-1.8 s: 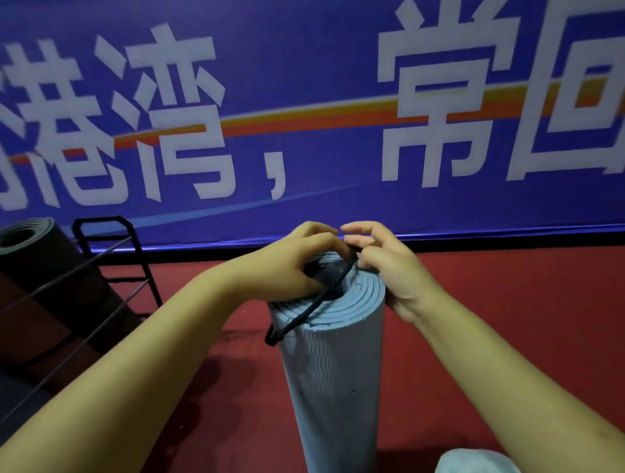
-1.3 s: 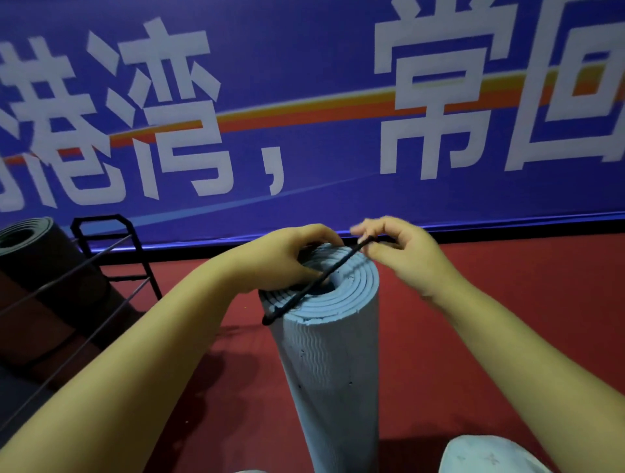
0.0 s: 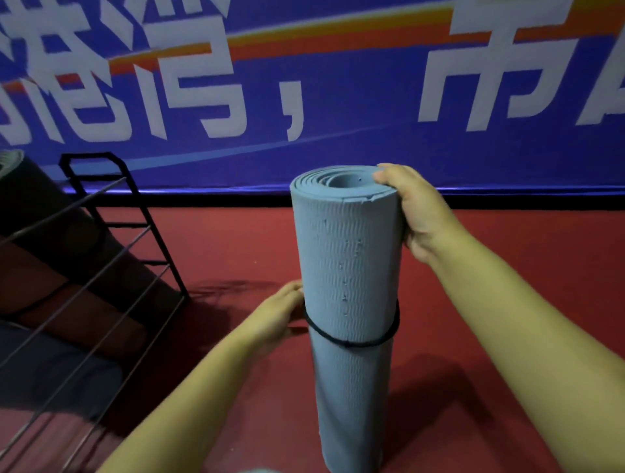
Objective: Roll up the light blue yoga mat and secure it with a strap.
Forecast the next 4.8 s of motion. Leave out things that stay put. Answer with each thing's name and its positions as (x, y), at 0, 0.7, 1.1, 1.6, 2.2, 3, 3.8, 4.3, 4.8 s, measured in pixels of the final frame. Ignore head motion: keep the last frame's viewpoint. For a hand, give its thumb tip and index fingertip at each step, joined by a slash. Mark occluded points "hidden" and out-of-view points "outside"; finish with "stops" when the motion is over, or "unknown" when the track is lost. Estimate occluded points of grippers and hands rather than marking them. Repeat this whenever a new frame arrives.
light blue rolled yoga mat: (350, 302) (348, 299) (328, 238) outside outside outside outside outside outside
black elastic strap: (352, 342) (351, 377) (351, 377) (303, 324) (189, 141) (41, 106) (44, 125) (69, 114) (12, 112)
left hand: (312, 293)/(323, 294) (281, 217)/(304, 233) (300, 156)/(293, 183) outside outside outside outside outside outside
right hand: (367, 173)/(366, 171) (366, 164)/(354, 169) (335, 159)/(326, 158) (355, 72)/(336, 101) outside outside outside outside outside/(10, 15)

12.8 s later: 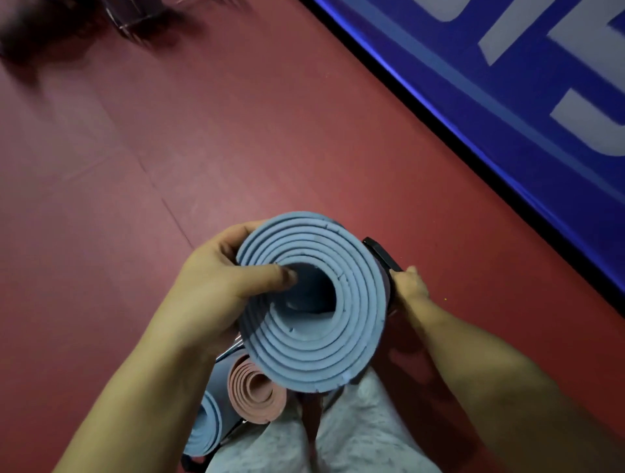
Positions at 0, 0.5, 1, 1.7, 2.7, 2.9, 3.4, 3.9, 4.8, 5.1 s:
light blue rolled yoga mat: (314, 302) (373, 264) (335, 254) (335, 301) (359, 325) (345, 356) (315, 360) (305, 377) (305, 357) (299, 352)
black elastic strap: hidden hidden hidden (304, 364) hidden hidden hidden (282, 426) hidden hidden
blue rolled yoga mat: (207, 417) (207, 417) (207, 417) hidden (187, 437) (189, 430) (192, 421) (199, 448) (181, 425) (174, 416)
left hand: (289, 285)/(293, 236) (355, 240)/(346, 198) (319, 235)/(310, 198) (245, 276)/(263, 261) (246, 405)/(220, 404) (216, 417)/(186, 434) (203, 420)/(206, 432) (202, 442)/(188, 461) (194, 418)/(207, 439) (253, 409)/(264, 417)

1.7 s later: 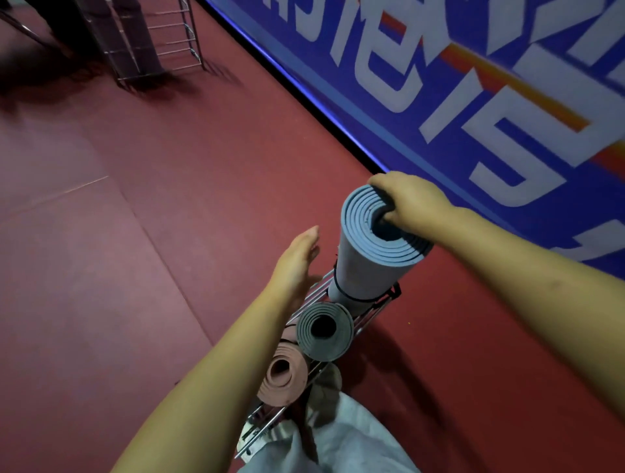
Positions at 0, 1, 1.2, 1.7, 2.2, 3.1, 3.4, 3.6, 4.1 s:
light blue rolled yoga mat: (376, 249) (395, 258) (393, 269) (368, 283) (366, 290) (365, 276) (362, 272) (362, 272) (375, 264)
black elastic strap: (353, 296) hidden hidden hidden (347, 331) hidden hidden hidden hidden
blue rolled yoga mat: hidden (228, 400) (229, 394) (223, 396) (233, 416) (218, 393) (216, 381) stops
pink rolled yoga mat: (282, 372) (282, 372) (282, 372) (282, 372) (282, 372) (282, 372) (275, 367) (275, 368) (276, 355)
left hand: (317, 231)/(321, 228) (272, 380)/(245, 383) (246, 391)/(215, 412) (225, 404)/(224, 420) (226, 424)/(209, 447) (219, 400)/(228, 425) (279, 384)/(285, 394) (283, 367)/(297, 374) (276, 364)/(275, 387)
right hand: (386, 216)/(371, 188) (401, 232)/(371, 205) (388, 238)/(339, 225) (356, 261)/(324, 262) (341, 262)/(313, 267) (338, 251)/(307, 253) (333, 249)/(304, 250) (330, 249)/(307, 251) (347, 239)/(319, 244)

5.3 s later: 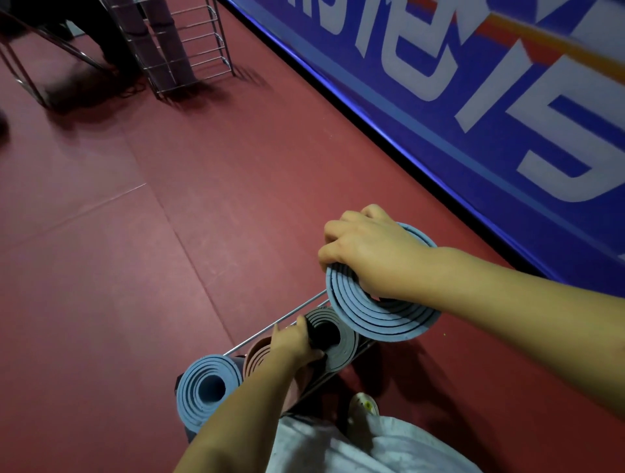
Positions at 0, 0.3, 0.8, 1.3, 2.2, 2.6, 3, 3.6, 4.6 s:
light blue rolled yoga mat: (379, 290) (381, 278) (412, 260) (407, 277) (396, 298) (385, 316) (374, 308) (374, 303) (374, 303)
black elastic strap: hidden hidden (357, 280) (373, 334) hidden hidden hidden hidden hidden
blue rolled yoga mat: (210, 392) (210, 392) (210, 392) (210, 392) (210, 392) (210, 392) (210, 392) (214, 396) (224, 407)
pink rolled yoga mat: (264, 363) (264, 363) (264, 363) (264, 363) (264, 363) (264, 363) (264, 363) (274, 371) (276, 356)
dark green rolled yoga mat: (328, 338) (331, 335) (335, 318) (325, 330) (330, 330) (331, 331) (326, 326) (322, 322) (322, 322)
left hand: (323, 349)/(303, 311) (317, 326)/(302, 312) (320, 316)/(305, 307) (315, 327)/(300, 296) (313, 331)/(302, 302) (317, 331)/(304, 302) (311, 328)/(298, 297) (211, 379)/(169, 372) (216, 418)/(204, 398)
right hand: (351, 261)/(315, 264) (359, 251)/(324, 255) (412, 224)/(373, 230) (408, 238)/(380, 223) (393, 272)/(378, 258) (383, 306)/(379, 280) (370, 297)/(365, 264) (271, 386)/(307, 376) (284, 363)/(301, 367)

